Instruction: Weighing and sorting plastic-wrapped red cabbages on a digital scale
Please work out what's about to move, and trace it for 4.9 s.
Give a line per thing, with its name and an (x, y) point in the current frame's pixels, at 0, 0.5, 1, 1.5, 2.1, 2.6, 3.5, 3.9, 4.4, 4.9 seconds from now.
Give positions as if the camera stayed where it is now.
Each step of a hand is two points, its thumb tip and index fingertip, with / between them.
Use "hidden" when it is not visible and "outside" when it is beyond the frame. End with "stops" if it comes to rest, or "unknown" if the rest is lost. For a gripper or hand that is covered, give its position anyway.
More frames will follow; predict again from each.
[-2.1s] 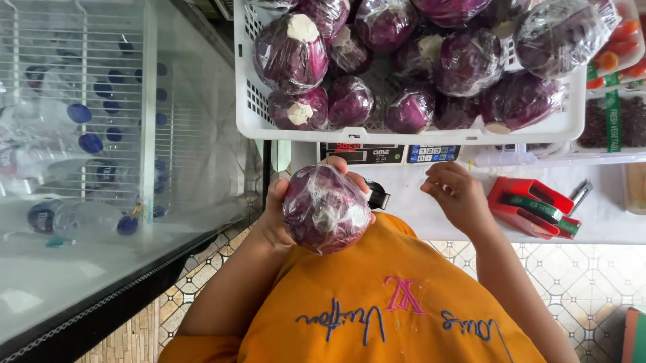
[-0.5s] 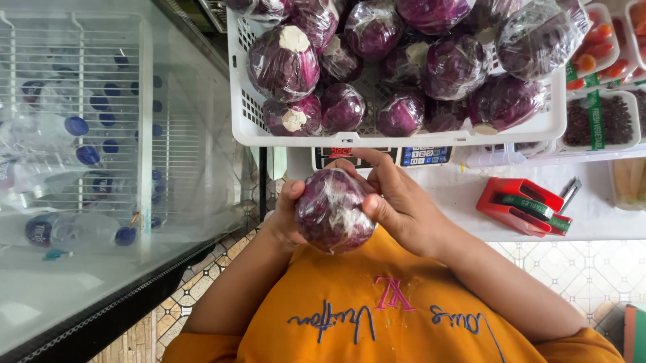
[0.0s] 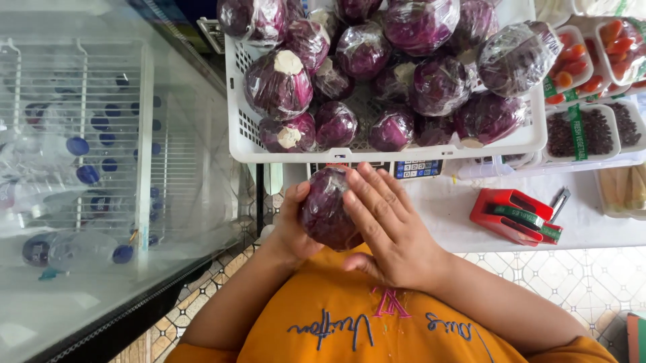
plastic-wrapped red cabbage: (333, 208) (385, 201) (350, 199) (314, 210) (316, 205) (324, 196) (357, 180) (361, 178) (342, 179) (353, 179)
left hand: (305, 183)/(345, 181) (389, 263)/(353, 170) (325, 185)/(354, 170) (268, 189)/(327, 177) (269, 172)/(336, 180) (276, 168)/(341, 179) (315, 158)/(364, 172) (315, 162)/(374, 169) (331, 210)/(316, 150) (324, 180)/(345, 159)
right hand: (340, 272)/(342, 194) (415, 227)/(398, 156) (429, 182)/(418, 172) (365, 214)/(368, 212) (385, 212)/(388, 218) (383, 215)/(382, 219) (414, 210)/(413, 208) (438, 224)/(430, 197) (430, 232)/(468, 167) (379, 212)/(399, 147)

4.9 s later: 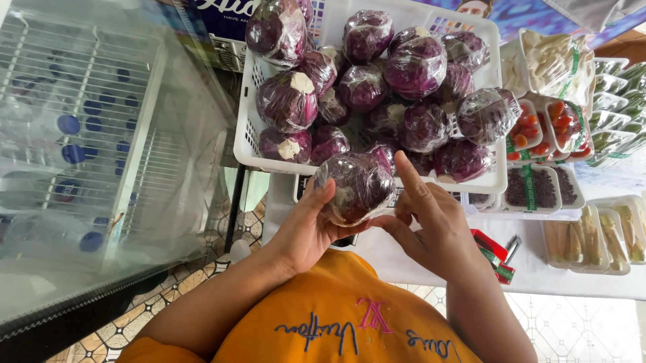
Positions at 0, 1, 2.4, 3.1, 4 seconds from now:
plastic-wrapped red cabbage: (354, 188) (360, 216) (310, 143) (297, 144) (311, 150)
small plastic-wrapped red cabbage: (383, 156) (383, 156) (373, 157) (359, 161) (368, 145)
left hand: (332, 182)/(346, 170) (345, 207)/(360, 201) (280, 125)/(319, 116) (258, 122)/(312, 112) (281, 132)/(316, 119)
right hand: (374, 219)/(402, 160) (341, 251)/(369, 185) (375, 145)/(360, 141) (377, 169)/(354, 170) (394, 158)/(361, 138)

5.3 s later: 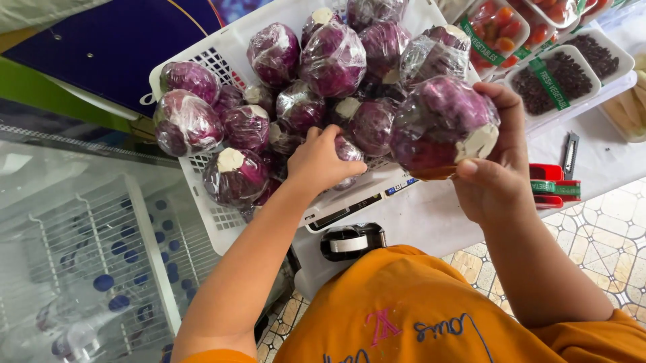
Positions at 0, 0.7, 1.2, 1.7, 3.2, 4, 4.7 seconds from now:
plastic-wrapped red cabbage: (442, 128) (391, 112) (403, 87) (385, 106) (312, 282) (314, 281) (317, 289)
small plastic-wrapped red cabbage: (345, 158) (346, 154) (346, 155) (347, 155) (342, 174) stops
left hand: (363, 167)/(340, 135) (368, 164)/(344, 132) (361, 163)/(335, 129) (362, 162)/(336, 129) (290, 305)/(301, 245) (291, 298)/(308, 241) (296, 305)/(312, 244)
right hand: (463, 167)/(484, 91) (415, 97)/(399, 84) (431, 99)/(434, 53) (404, 108)/(402, 65) (370, 243)/(372, 236) (396, 233)/(407, 238) (395, 231)/(396, 232)

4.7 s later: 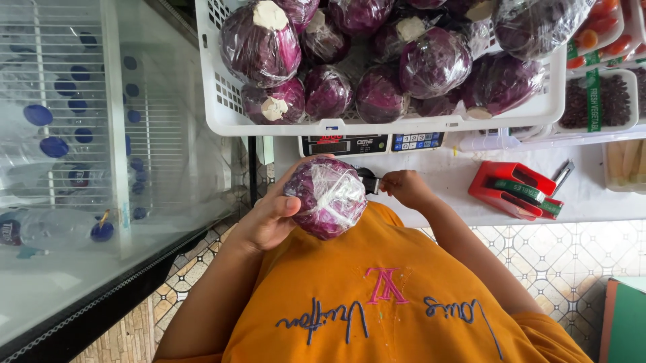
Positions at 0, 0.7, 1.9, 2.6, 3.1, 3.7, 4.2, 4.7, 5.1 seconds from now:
plastic-wrapped red cabbage: (325, 198) (351, 194) (343, 203) (335, 185) (423, 156) (395, 162) (345, 183) (319, 191) (323, 192)
left hand: (302, 203)/(331, 151) (332, 201)/(355, 156) (332, 227)/(354, 164) (286, 163)/(346, 138) (309, 194)/(352, 137) (368, 223)/(337, 125) (328, 205)/(334, 150) (294, 200)/(311, 159) (296, 202)/(316, 159)
right hand: (383, 186)/(382, 187) (443, 196)/(431, 172) (349, 226)/(350, 127) (321, 227)/(325, 166) (480, 155)/(443, 130) (434, 149)/(381, 148) (403, 148)/(355, 170) (367, 179)/(366, 177) (369, 185)/(375, 192)

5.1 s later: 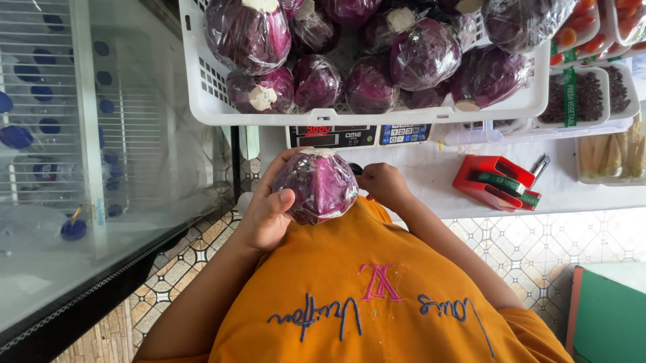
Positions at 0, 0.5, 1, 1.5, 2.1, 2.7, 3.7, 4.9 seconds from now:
plastic-wrapped red cabbage: (316, 186) (320, 186) (322, 189) (332, 182) (331, 185) (329, 181) (328, 178) (345, 63)
left hand: (290, 195)/(308, 151) (295, 193)/(313, 152) (298, 198)/(315, 154) (315, 181)/(323, 150) (325, 179)/(322, 154) (329, 186)/(313, 151) (283, 169)/(331, 146) (374, 98)/(353, 39)
right hand: (358, 179)/(364, 186) (372, 182)/(375, 187) (373, 174)/(369, 175) (393, 180)/(388, 174) (356, 201)/(350, 151) (339, 195)/(369, 132) (368, 150)/(365, 71) outside

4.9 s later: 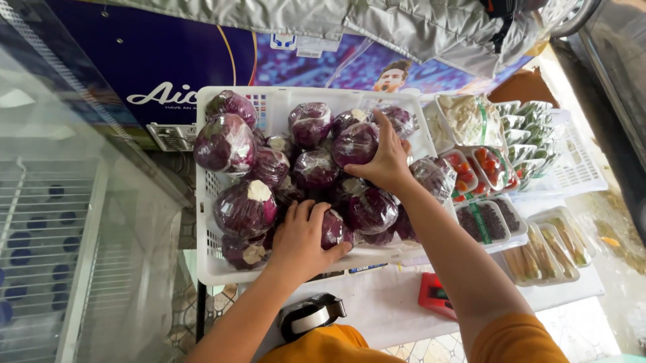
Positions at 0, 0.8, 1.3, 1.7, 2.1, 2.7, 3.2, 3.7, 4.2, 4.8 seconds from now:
large plastic-wrapped red cabbage: (357, 145) (279, 101) (284, 103) stops
plastic-wrapped red cabbage: (316, 170) (316, 170) (315, 170) (315, 170) (369, 156) (415, 237) (400, 253) (352, 255) (398, 280) (380, 314)
left hand: (346, 247)/(325, 207) (343, 236)/(328, 206) (334, 224)/(326, 208) (342, 239)/(327, 206) (341, 233)/(328, 205) (358, 244)/(360, 235) (404, 278)/(373, 228) (324, 232)/(376, 234) (391, 265)/(393, 251) (312, 251)/(309, 233)
right hand: (344, 171)/(376, 111) (268, 121)/(287, 73) (304, 185)/(326, 149) (296, 188)/(321, 151) (406, 144)/(363, 135) (481, 243)/(417, 204) (451, 266)/(406, 225) (443, 295)/(436, 240) (399, 334)/(426, 249) (372, 331)/(377, 296)

